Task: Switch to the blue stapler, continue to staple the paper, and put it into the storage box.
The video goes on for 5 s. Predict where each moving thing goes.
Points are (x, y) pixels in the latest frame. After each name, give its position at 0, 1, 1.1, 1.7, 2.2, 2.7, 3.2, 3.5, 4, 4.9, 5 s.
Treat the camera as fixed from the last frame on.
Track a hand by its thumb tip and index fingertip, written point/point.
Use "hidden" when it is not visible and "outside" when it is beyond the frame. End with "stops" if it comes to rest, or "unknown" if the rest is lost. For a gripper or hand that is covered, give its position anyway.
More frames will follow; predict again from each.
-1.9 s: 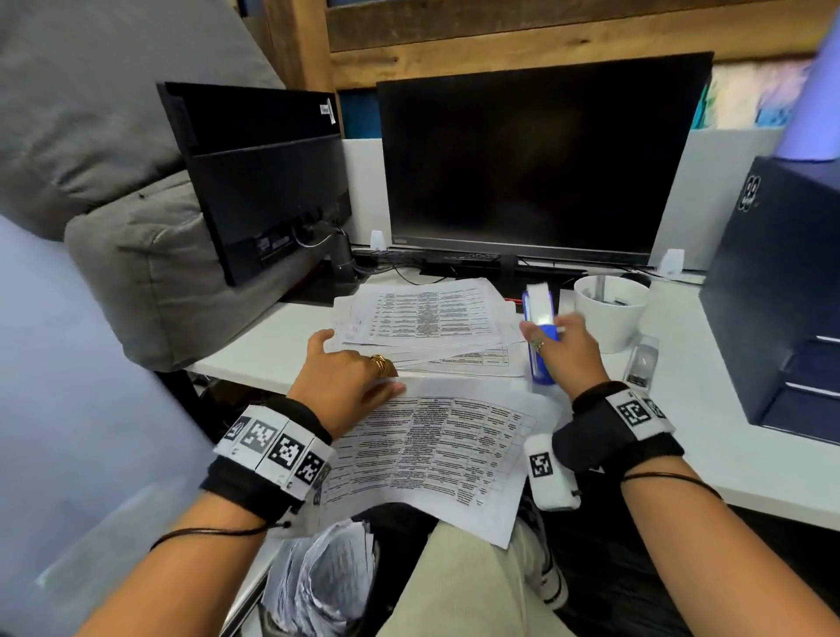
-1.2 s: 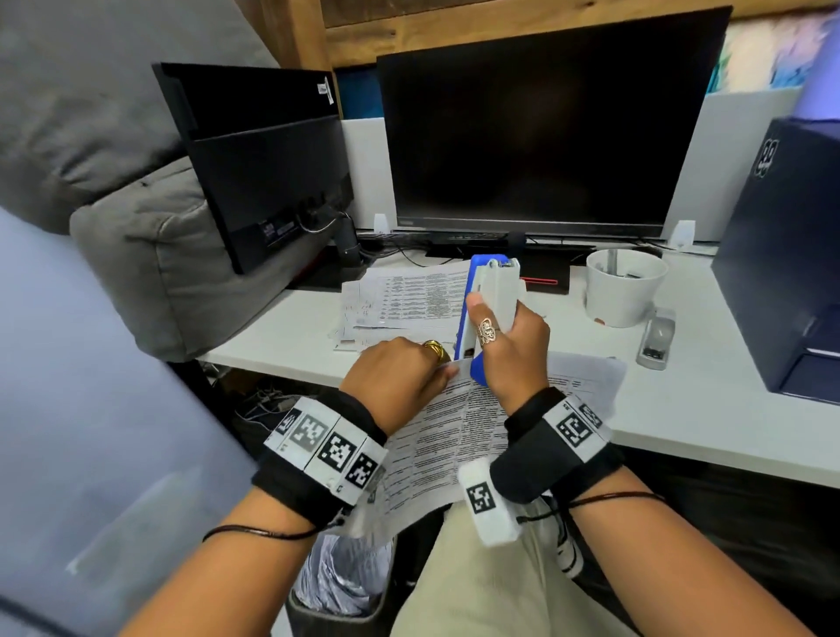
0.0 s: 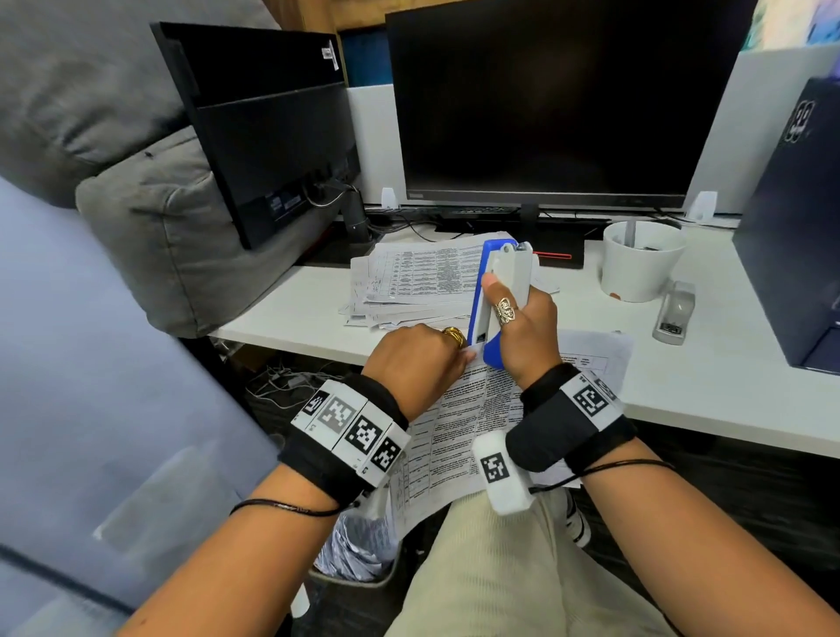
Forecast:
blue stapler: (500, 298) (584, 317) (578, 317) (605, 335) stops
printed paper sheets: (462, 420) (496, 415) (494, 414) (481, 346) (464, 335) (340, 406) (342, 472) (351, 480) (351, 503) hidden hidden
left hand: (478, 344)/(452, 347) (463, 346)/(455, 346) (458, 345)/(452, 344) (461, 331)/(469, 325) (414, 301)/(405, 257) (294, 383)/(286, 381) (303, 473)/(302, 472) (332, 503)/(325, 488) (353, 520)/(325, 503) (413, 326)/(408, 308) (411, 327)/(402, 314)
right hand: (489, 274)/(486, 270) (593, 318)/(612, 314) (582, 314)/(605, 316) (517, 316)/(500, 305) (504, 314)/(489, 304) (376, 386)/(374, 385) (377, 461)/(377, 468) (375, 464)/(337, 434) (374, 499)/(349, 472) (453, 324)/(461, 302) (452, 327)/(462, 296)

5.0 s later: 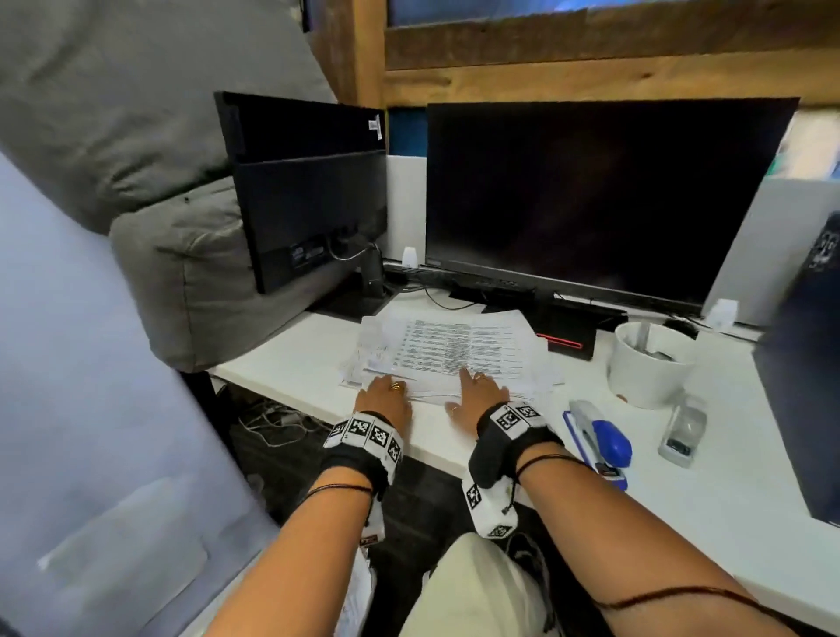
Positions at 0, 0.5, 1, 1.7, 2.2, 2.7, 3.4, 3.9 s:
blue stapler: (597, 444) (597, 444) (597, 444) (597, 444) (574, 415) (536, 378) (524, 411) (538, 420)
printed paper sheets: (455, 349) (465, 372) (439, 375) (451, 473) (463, 480) (471, 481) (475, 493) (483, 500)
left hand: (407, 397)/(400, 380) (396, 372)/(368, 354) (347, 370)/(346, 345) (411, 407)/(415, 404) (447, 419)/(443, 409) (474, 434)/(466, 418) (487, 450)/(448, 462) (487, 452)/(453, 463)
right hand: (448, 403)/(464, 371) (467, 423)/(474, 402) (512, 325)/(530, 299) (479, 402)/(484, 404) (580, 411)/(598, 428) (505, 373)/(523, 357) (509, 385)/(504, 379) (529, 389)/(520, 386)

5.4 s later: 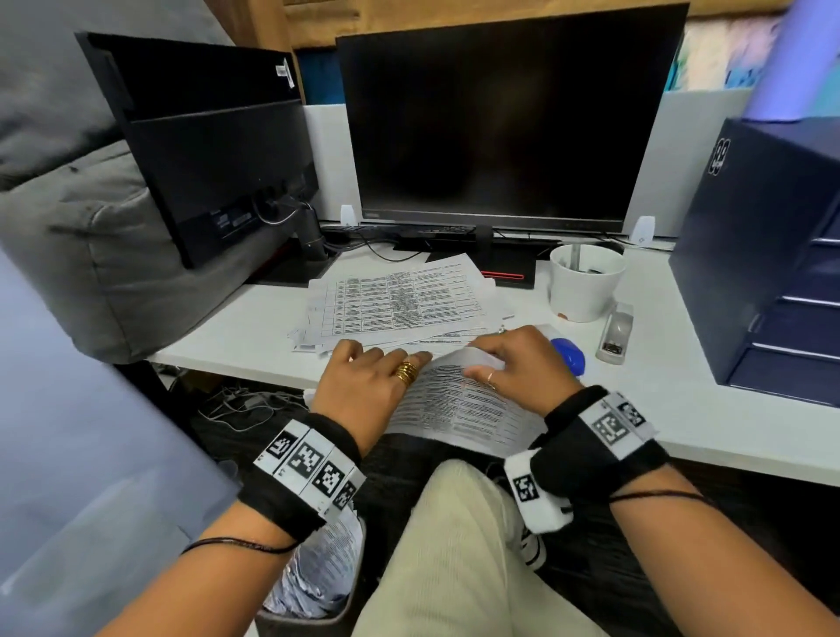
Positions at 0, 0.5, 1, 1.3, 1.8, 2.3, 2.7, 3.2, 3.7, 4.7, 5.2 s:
blue stapler: (567, 356) (567, 356) (567, 356) (567, 356) (567, 356) (567, 356) (567, 356) (567, 356) (567, 356) (567, 356) (550, 359)
printed paper sheets: (453, 401) (439, 383) (360, 384) (278, 447) (300, 500) (308, 525) (310, 534) hidden hidden hidden hidden
printed paper sheets: (407, 299) (407, 299) (407, 299) (407, 299) (407, 299) (407, 299) (407, 299) (407, 299) (407, 299) (381, 364) (426, 446)
left hand: (386, 367)/(421, 347) (413, 377)/(437, 359) (292, 364)/(270, 346) (234, 422)/(216, 424) (256, 499)/(253, 487) (297, 551)/(278, 527) (303, 550)/(284, 523) (258, 392)/(259, 373) (319, 337)/(301, 348) (274, 223)/(260, 224) (384, 301)/(360, 315)
right hand: (460, 374)/(454, 355) (487, 361)/(470, 334) (415, 361)/(410, 356) (350, 447)/(342, 446) (332, 494)/(331, 495) (329, 507)/(285, 490) (333, 531)/(307, 502) (298, 397)/(302, 406) (396, 367)/(404, 340) (465, 327)/(468, 309) (552, 332)/(569, 346)

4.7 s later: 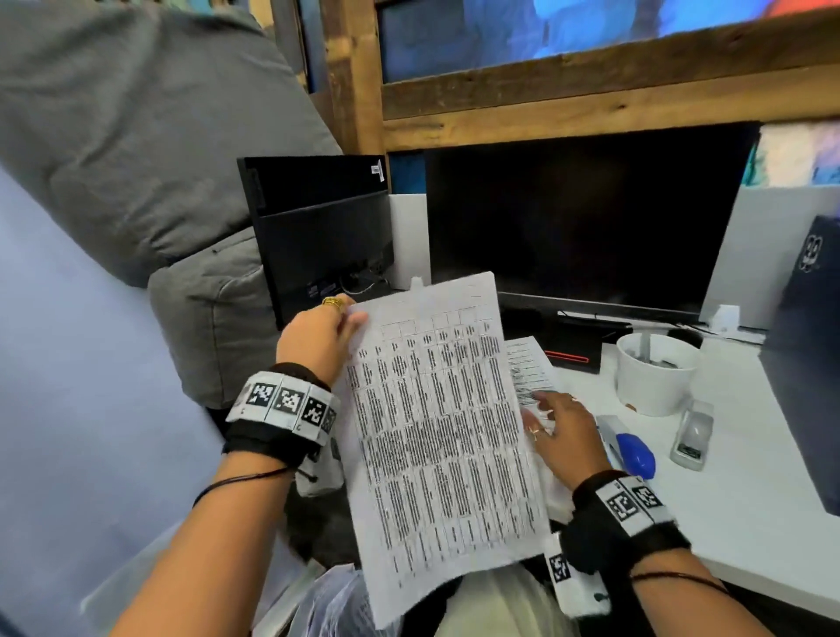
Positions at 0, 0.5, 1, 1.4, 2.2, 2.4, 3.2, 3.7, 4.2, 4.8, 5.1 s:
blue stapler: (629, 450) (618, 455) (635, 343) (566, 377) (576, 387) (579, 393) (611, 450) (641, 460) stops
printed paper sheets: (440, 440) (469, 519) (498, 539) (511, 564) (520, 572) (520, 575) (509, 581) (470, 492) (488, 454) (357, 506) (346, 537)
left hand: (361, 307)/(349, 305) (451, 387)/(426, 395) (470, 408)/(458, 411) (494, 419)/(469, 415) (509, 430)/(502, 421) (510, 435)/(485, 435) (493, 447)/(469, 442) (462, 416)/(464, 403) (472, 402)/(462, 408) (268, 471)/(255, 456) (276, 515)/(266, 499)
right hand: (526, 413)/(529, 394) (620, 428)/(640, 444) (592, 361)/(611, 332) (551, 345)/(544, 357) (564, 348)/(549, 366) (565, 355)/(553, 377) (608, 427)/(631, 441) (511, 398)/(507, 393) (527, 416)/(520, 404) (384, 429)/(364, 436) (365, 468)/(359, 487)

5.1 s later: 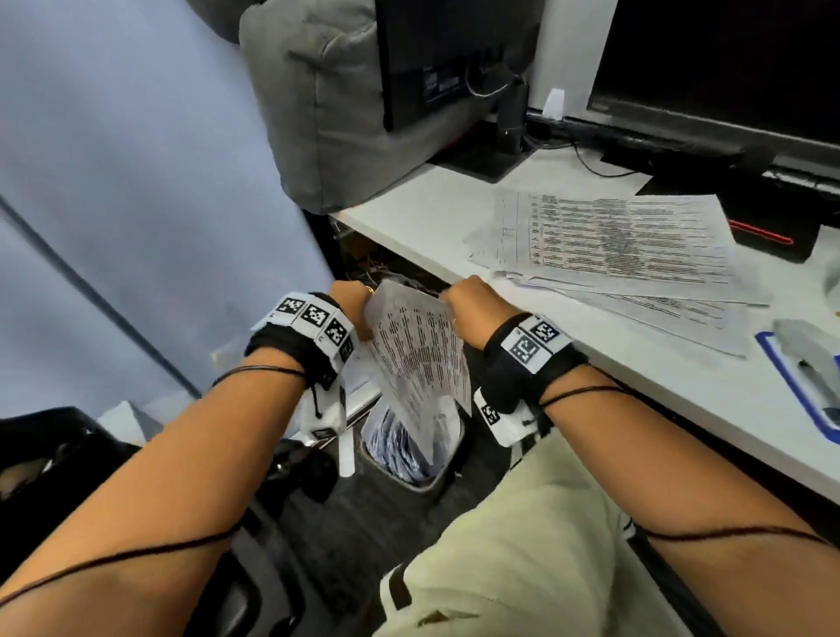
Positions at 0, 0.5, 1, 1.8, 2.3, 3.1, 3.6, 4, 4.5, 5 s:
blue stapler: (807, 374) (807, 374) (807, 374) (807, 374) (807, 374) (807, 374) (807, 374) (758, 350) (759, 311) (709, 299)
printed paper sheets: (420, 361) (419, 398) (413, 422) hidden hidden hidden hidden hidden hidden hidden
printed paper sheets: (617, 242) (617, 242) (617, 242) (617, 242) (617, 242) (545, 279) (561, 326) (563, 380) (564, 400) (568, 394)
left hand: (372, 331)/(363, 313) (380, 376)/(377, 355) (420, 445)/(398, 422) (487, 276)/(486, 257) (515, 269)/(494, 267) (435, 191)/(447, 165) (610, 173)/(593, 122) (586, 262)/(575, 235) (574, 318)/(549, 316) (655, 346)/(620, 361)
right hand: (468, 307)/(460, 325) (447, 366)/(441, 368) (436, 437)/(418, 398) (550, 276)/(560, 250) (584, 319)/(591, 288) (690, 175)/(728, 128) (670, 221)/(657, 230) (823, 305)/outside (800, 293)/(796, 332) (751, 273)/(750, 265)

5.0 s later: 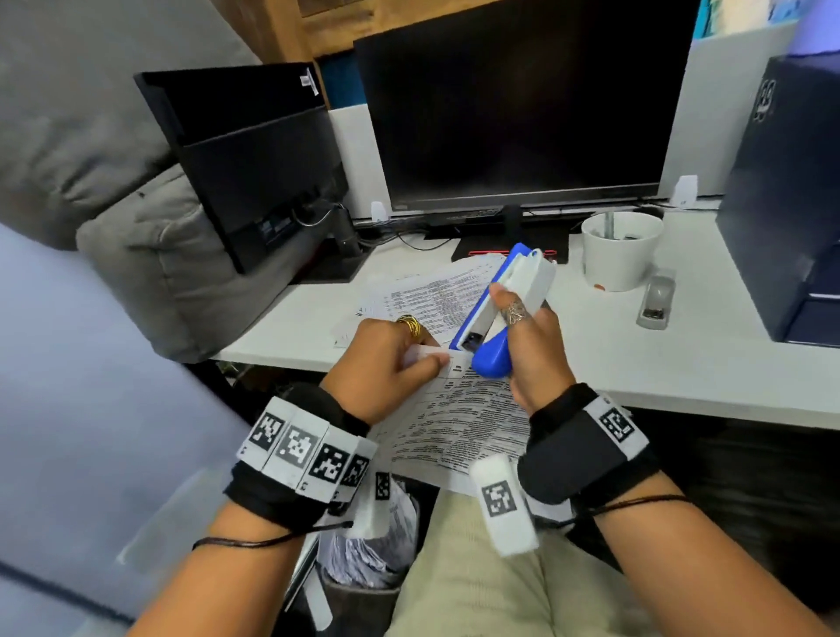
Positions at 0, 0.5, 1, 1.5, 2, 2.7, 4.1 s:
blue stapler: (503, 310) (507, 311) (510, 320) (497, 327) (513, 329) (567, 313) (523, 322)
printed paper sheets: (459, 420) (471, 423) (478, 429) (478, 433) (506, 429) (503, 421) (502, 419)
left hand: (447, 354)/(437, 373) (464, 354)/(443, 367) (463, 356)/(433, 384) (457, 361)/(439, 377) (480, 367)/(467, 378) (435, 364)/(419, 382) (449, 357)/(441, 360)
right hand: (486, 288)/(487, 284) (488, 278)/(479, 284) (493, 272)/(483, 278) (478, 295)/(473, 295) (478, 296)/(478, 306) (585, 262)/(552, 272) (507, 279)/(495, 293)

